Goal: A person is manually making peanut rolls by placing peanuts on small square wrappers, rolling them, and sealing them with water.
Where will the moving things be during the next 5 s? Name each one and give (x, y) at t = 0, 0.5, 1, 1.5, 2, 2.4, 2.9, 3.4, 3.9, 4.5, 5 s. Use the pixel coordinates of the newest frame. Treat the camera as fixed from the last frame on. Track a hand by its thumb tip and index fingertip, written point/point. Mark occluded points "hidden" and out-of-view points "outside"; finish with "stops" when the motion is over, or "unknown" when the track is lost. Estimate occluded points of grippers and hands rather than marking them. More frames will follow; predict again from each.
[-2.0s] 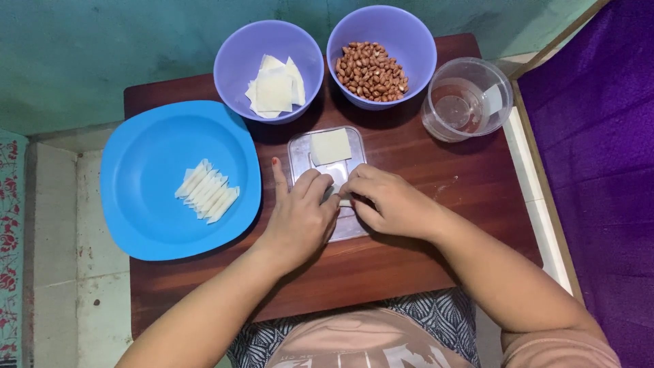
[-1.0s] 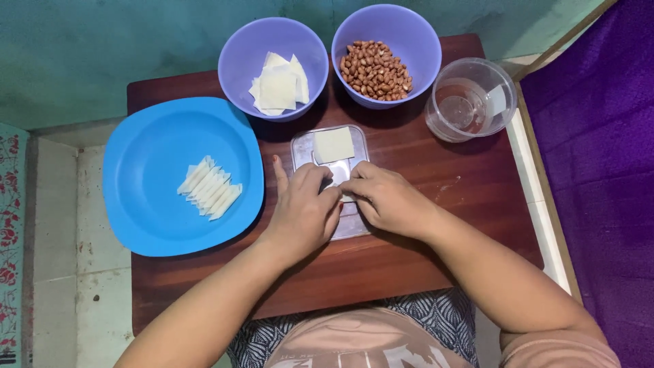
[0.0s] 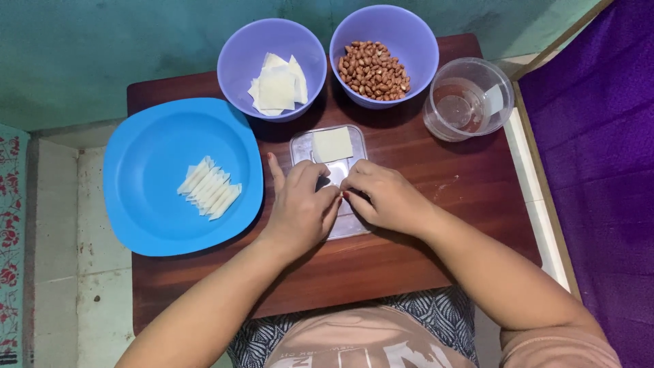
rolled peanut wrapper: (341, 193) (340, 192) (320, 175) (335, 160) (338, 170) (341, 171) (344, 160) (334, 164) (332, 168) (327, 170) (328, 172)
left hand: (339, 194)/(335, 192) (339, 193)/(333, 191) (321, 164)/(323, 168) (332, 166)/(334, 168) (336, 171)/(340, 170) (353, 184)/(336, 153) (340, 169)/(344, 160) (337, 165)/(336, 148) (336, 171)/(336, 146) (335, 174)/(332, 135) (331, 177)/(333, 142)
right hand: (350, 194)/(348, 192) (352, 194)/(346, 191) (366, 176)/(359, 160) (331, 167)/(331, 154) (335, 176)/(337, 165) (338, 167)/(338, 156) (335, 165)/(335, 157) (338, 163)/(335, 152) (338, 163)/(335, 157) stops

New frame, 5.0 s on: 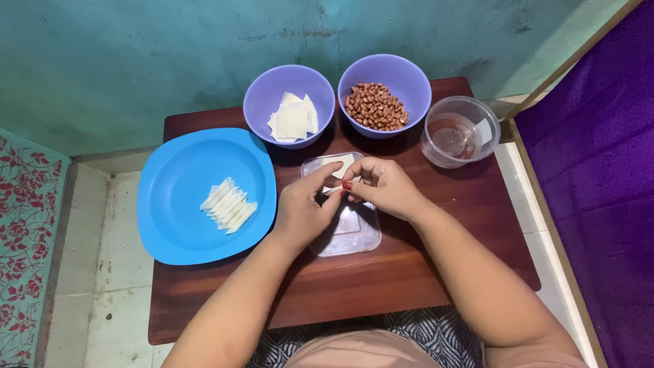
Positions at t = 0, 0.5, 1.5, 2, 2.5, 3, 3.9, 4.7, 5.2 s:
rolled peanut wrapper: (337, 189) (294, 187) (218, 182) (218, 183) (219, 182) (218, 184) stops
left hand: (340, 193)/(342, 163) (316, 191)/(325, 174) (206, 188)/(214, 184) (205, 186)/(212, 184) (205, 188)/(214, 185) (206, 189)/(214, 187) (193, 179)/(198, 171) (266, 176)/(272, 164) (328, 176)/(331, 184)
right hand: (349, 185)/(345, 179) (349, 179)/(344, 174) (343, 186)/(340, 184) (342, 189)/(339, 187) (349, 175)/(344, 172) (354, 172)/(348, 168) (354, 173)/(349, 167) (355, 174)/(350, 169) (356, 177)/(350, 175)

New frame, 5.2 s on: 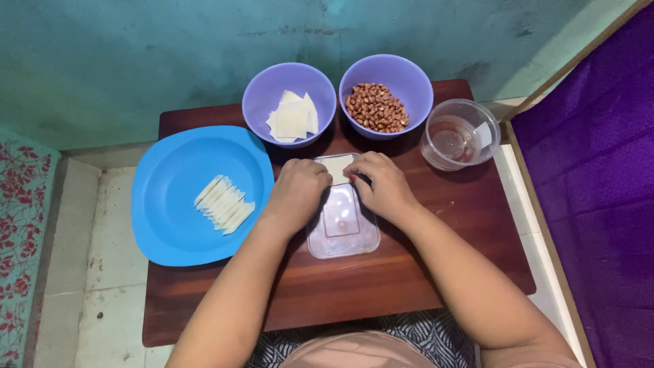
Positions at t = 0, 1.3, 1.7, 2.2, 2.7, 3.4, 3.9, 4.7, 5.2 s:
small stack of square wrappers: (338, 169) (336, 172) (335, 170) (342, 164) (350, 156) (338, 150) stops
thin translucent square wrapper: hidden hidden hidden (321, 166) (313, 162) (328, 179) (340, 189) (341, 198) (344, 187)
left hand: (326, 178)/(328, 185) (331, 175)/(332, 173) (347, 189)/(332, 174) (321, 170)/(317, 172) (305, 159)/(301, 162) (328, 178)/(325, 166) (334, 180)/(339, 178) (332, 180)/(344, 181) (334, 186)/(329, 164)
right hand: (354, 179)/(348, 176) (341, 172)/(341, 166) (339, 171)/(339, 165) (353, 158)/(353, 157) (364, 150)/(364, 148) (352, 161)/(345, 146) (341, 187)/(340, 173) (340, 194)/(342, 183) (345, 174)/(345, 179)

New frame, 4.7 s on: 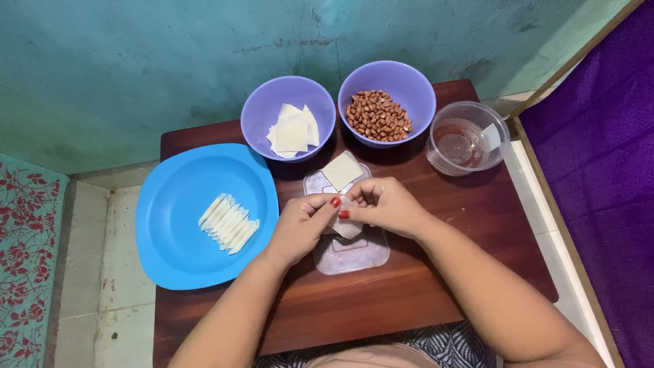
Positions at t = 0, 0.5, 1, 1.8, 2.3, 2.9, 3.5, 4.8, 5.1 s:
thin translucent square wrapper: (346, 218) (349, 206) (348, 208) (350, 208) (342, 201) (343, 208) (342, 205) (331, 190) (336, 196)
left hand: (335, 200)/(348, 200) (338, 206)/(332, 182) (335, 205)/(335, 182) (338, 205)/(337, 198) (338, 205)/(333, 200) (334, 209)/(337, 200) (328, 199)/(330, 191) (310, 189)/(322, 189) (333, 202)/(328, 185)
right hand: (345, 214)/(347, 202) (349, 193)/(349, 197) (344, 206)/(347, 195) (350, 196)/(348, 192) (351, 189)/(352, 182) (347, 202)/(348, 185) (346, 196)/(352, 188) (356, 181)/(348, 183) (351, 191)/(353, 165)

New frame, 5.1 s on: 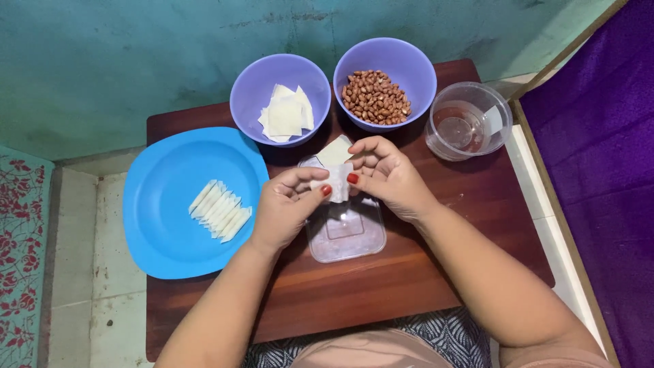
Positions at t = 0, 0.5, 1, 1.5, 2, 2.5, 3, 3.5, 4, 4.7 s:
thin translucent square wrapper: (333, 183) (337, 187) (339, 195) (342, 208) (342, 210) (344, 210) (338, 205) (335, 195) (342, 205) (340, 205)
left hand: (330, 189)/(325, 172) (325, 187)/(319, 167) (328, 199)/(331, 182) (328, 217)/(330, 210) (322, 207)/(327, 194) (328, 212)/(331, 200) (318, 205)/(329, 188) (314, 203)/(319, 198) (328, 205)/(332, 196) (327, 206)/(329, 195)
right hand: (349, 177)/(351, 150) (351, 179)/(353, 161) (347, 190)/(343, 167) (351, 200)/(341, 181) (349, 196)/(338, 181) (366, 191)/(350, 197) (372, 185)/(353, 188) (376, 183)/(358, 189) (372, 187)/(349, 194) (368, 188)/(352, 195)

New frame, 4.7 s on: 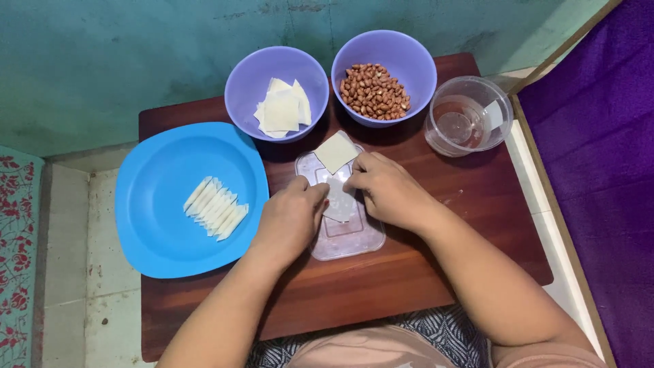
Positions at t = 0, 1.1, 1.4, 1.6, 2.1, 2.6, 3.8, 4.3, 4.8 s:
pinch of peanuts: hidden hidden hidden hidden (375, 71) (341, 206) (340, 211) hidden hidden
left hand: (324, 202)/(327, 191) (337, 202)/(340, 190) (333, 202)/(337, 191) (336, 202)/(338, 192) (336, 212)/(337, 201) (331, 219)/(330, 210) (335, 215)/(337, 211) (331, 215)/(341, 211) (331, 218)/(331, 213)
right hand: (367, 184)/(350, 191) (412, 94)/(397, 91) (368, 91)/(365, 89) (364, 93)/(362, 91) (385, 78)/(377, 70) (351, 206)/(342, 202) (346, 211)/(332, 196) stops

